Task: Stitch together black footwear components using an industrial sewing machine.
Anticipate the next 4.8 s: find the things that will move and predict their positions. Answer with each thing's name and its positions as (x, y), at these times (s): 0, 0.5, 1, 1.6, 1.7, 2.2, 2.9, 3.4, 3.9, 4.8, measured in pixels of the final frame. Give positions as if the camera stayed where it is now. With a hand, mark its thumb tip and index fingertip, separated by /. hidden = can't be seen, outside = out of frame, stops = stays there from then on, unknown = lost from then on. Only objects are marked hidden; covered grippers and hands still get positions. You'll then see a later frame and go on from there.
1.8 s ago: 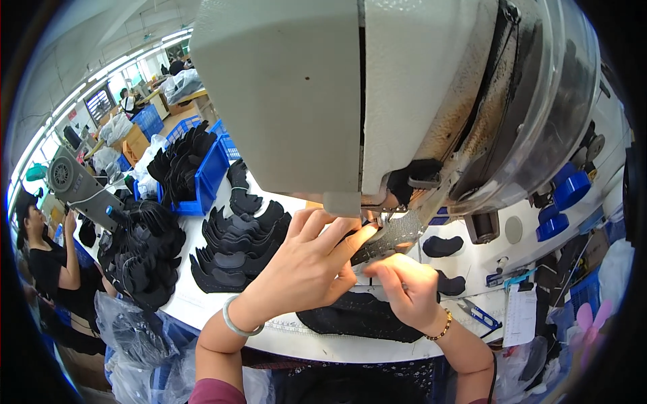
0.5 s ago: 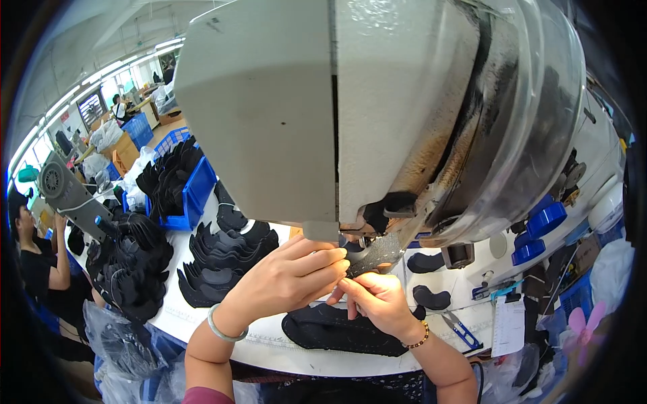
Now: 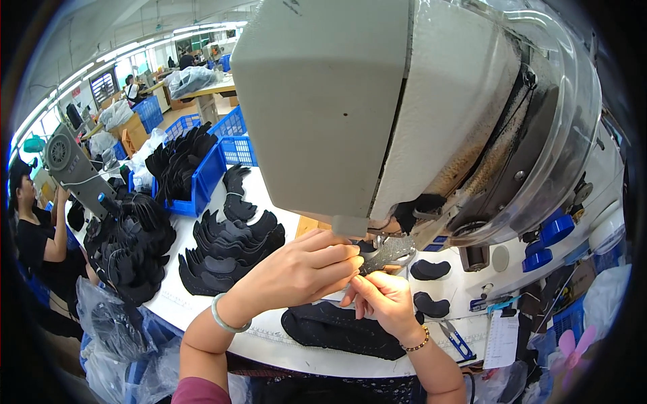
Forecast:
black curved shoe panel with stitched pad: (384, 255) (381, 258) (380, 258) (382, 262) (382, 262) (378, 271) (376, 269) (377, 267) (370, 280) (376, 265)
left hand: (345, 284)/(349, 267) (350, 288)/(357, 266) (345, 284)/(361, 265) (349, 288)/(370, 265) (348, 289)/(370, 265) (348, 286)/(370, 264) (349, 286)/(369, 263) (348, 293)/(368, 263) (350, 276)/(368, 255) (345, 279)/(362, 271)
right hand: (356, 281)/(346, 292) (364, 281)/(356, 297) (364, 282)/(354, 283) (376, 281)/(367, 288) (377, 281)/(368, 286) (385, 281)/(378, 293) (374, 293)/(371, 292) (381, 295)/(374, 290) (384, 289)/(381, 285) (385, 300)/(374, 291)

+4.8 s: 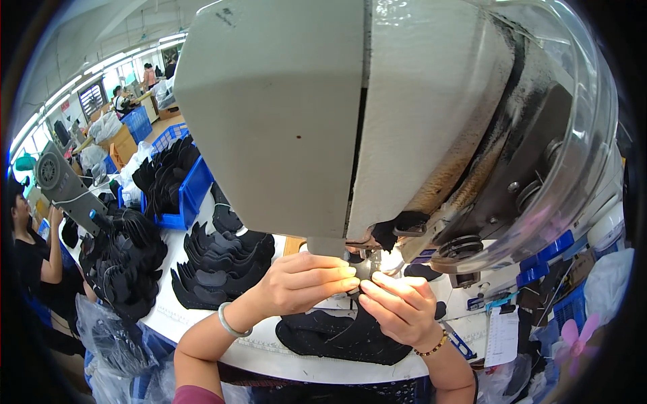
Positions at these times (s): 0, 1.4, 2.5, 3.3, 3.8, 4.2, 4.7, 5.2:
black curved shoe panel with stitched pad: (365, 273) (370, 267) (375, 264) (379, 259) (378, 257) (381, 257) (379, 254) (376, 252)
left hand: (334, 288)/(350, 280) (343, 282)/(351, 266) (344, 279)/(351, 264) (342, 281)/(357, 266) (345, 276)/(351, 261) (343, 279)/(355, 264) (341, 272)/(354, 262) (345, 273)/(349, 260)
right hand: (376, 307)/(364, 299) (384, 296)/(369, 292) (389, 297)/(382, 289) (390, 292)/(393, 279) (385, 288)/(391, 279) (395, 275)/(401, 266) (394, 273)/(400, 263) (394, 270)/(399, 261)

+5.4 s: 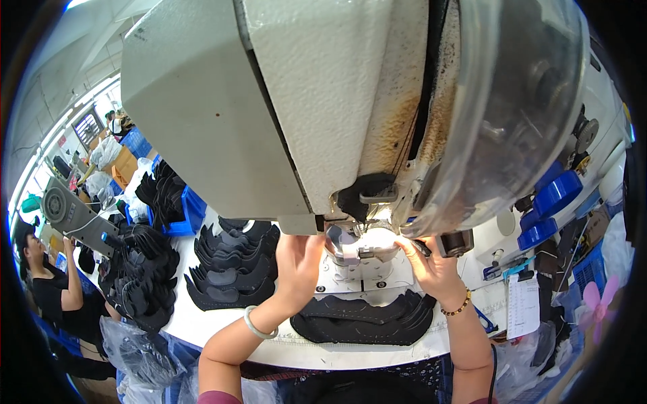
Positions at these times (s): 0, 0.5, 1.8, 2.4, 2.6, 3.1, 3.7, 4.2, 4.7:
black curved shoe panel with stitched pad: (380, 227) (380, 227) (385, 226) (385, 226) (384, 226) (381, 228) (382, 228) (387, 225) (274, 296)
left hand: (321, 233)/(326, 229) (341, 221)/(353, 223) (347, 223)/(351, 227) (347, 224)/(350, 224) (348, 224)/(351, 223) (342, 223)/(352, 227) (340, 225)/(348, 228) (333, 216)/(344, 219) (264, 308)/(254, 307)
right hand: (398, 246)/(402, 237) (401, 246)/(404, 238) (392, 259)/(398, 251) unknown

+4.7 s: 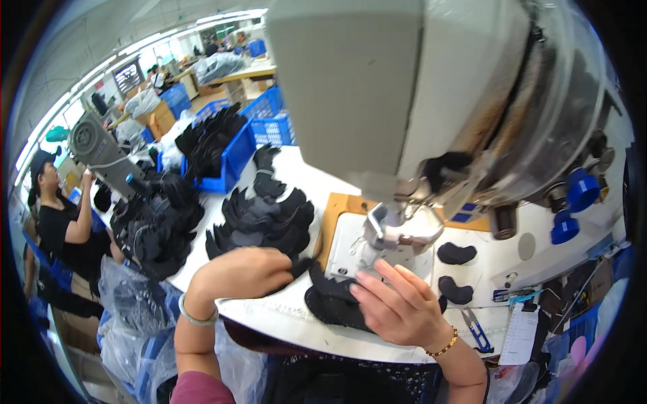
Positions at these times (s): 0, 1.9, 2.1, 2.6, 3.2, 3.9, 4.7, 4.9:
black curved shoe panel with stitched pad: (301, 267) (249, 262) stops
black curved shoe panel: (342, 303) (376, 306) (366, 302) (365, 295) (382, 308) (393, 300) (401, 248) (405, 243)
small black kidney-shaped pad: (455, 291) (447, 292) (442, 289) (444, 288) (448, 288) (400, 297) (418, 238) (416, 234)
left hand: (289, 276)/(278, 273) (365, 303)/(369, 281) (359, 295)/(369, 282) (378, 303)/(391, 276) (386, 314)/(402, 287) (401, 291)/(417, 277) (389, 265)/(392, 232) (386, 260)/(390, 236)
right hand: (366, 307)/(360, 287) (456, 299)/(459, 291) (458, 295)/(459, 287) (462, 291)/(463, 281) (476, 282)/(483, 264) (423, 304)/(420, 294) (419, 257)/(415, 250) (421, 261)/(419, 251)

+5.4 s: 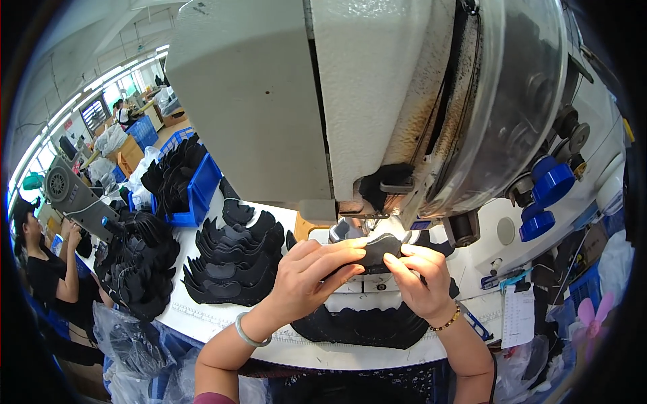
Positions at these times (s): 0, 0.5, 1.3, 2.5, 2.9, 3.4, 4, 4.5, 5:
black curved shoe panel: (374, 257) (375, 258) (373, 255) (363, 248) (361, 243) stops
small black kidney-shaped pad: (380, 247) (380, 249) (377, 246) (366, 242) (362, 238) stops
left hand: (356, 272)/(357, 253) (355, 272)/(354, 254) (355, 269)/(356, 252) (358, 260)/(357, 244) (355, 261)/(352, 246) (355, 260)/(350, 245) (355, 259)/(351, 245) (355, 263)/(351, 251) (356, 265)/(348, 252)

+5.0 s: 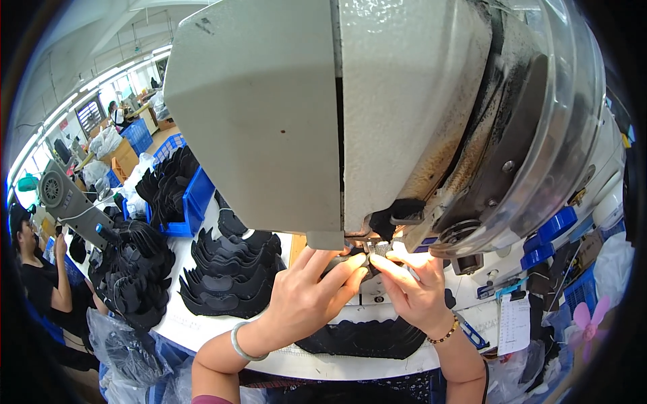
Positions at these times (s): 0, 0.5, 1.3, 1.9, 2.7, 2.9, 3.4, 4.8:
black curved shoe panel: (365, 260) (378, 257) (373, 261) (376, 259) (378, 259) (376, 258) (373, 259) (369, 271)
left hand: (356, 281)/(348, 269) (349, 279)/(354, 259) (326, 283)/(346, 265) (331, 289)/(349, 266) (334, 296)/(349, 266) (336, 298)/(348, 267) (346, 294)/(348, 271) (341, 285)/(361, 268)
right hand: (384, 276)/(374, 263) (375, 295)/(371, 300) (342, 288)/(338, 308) (341, 289)/(339, 307) (346, 288)/(345, 310) (349, 285)/(346, 306) (353, 288)/(347, 300) (373, 304)/(365, 300)

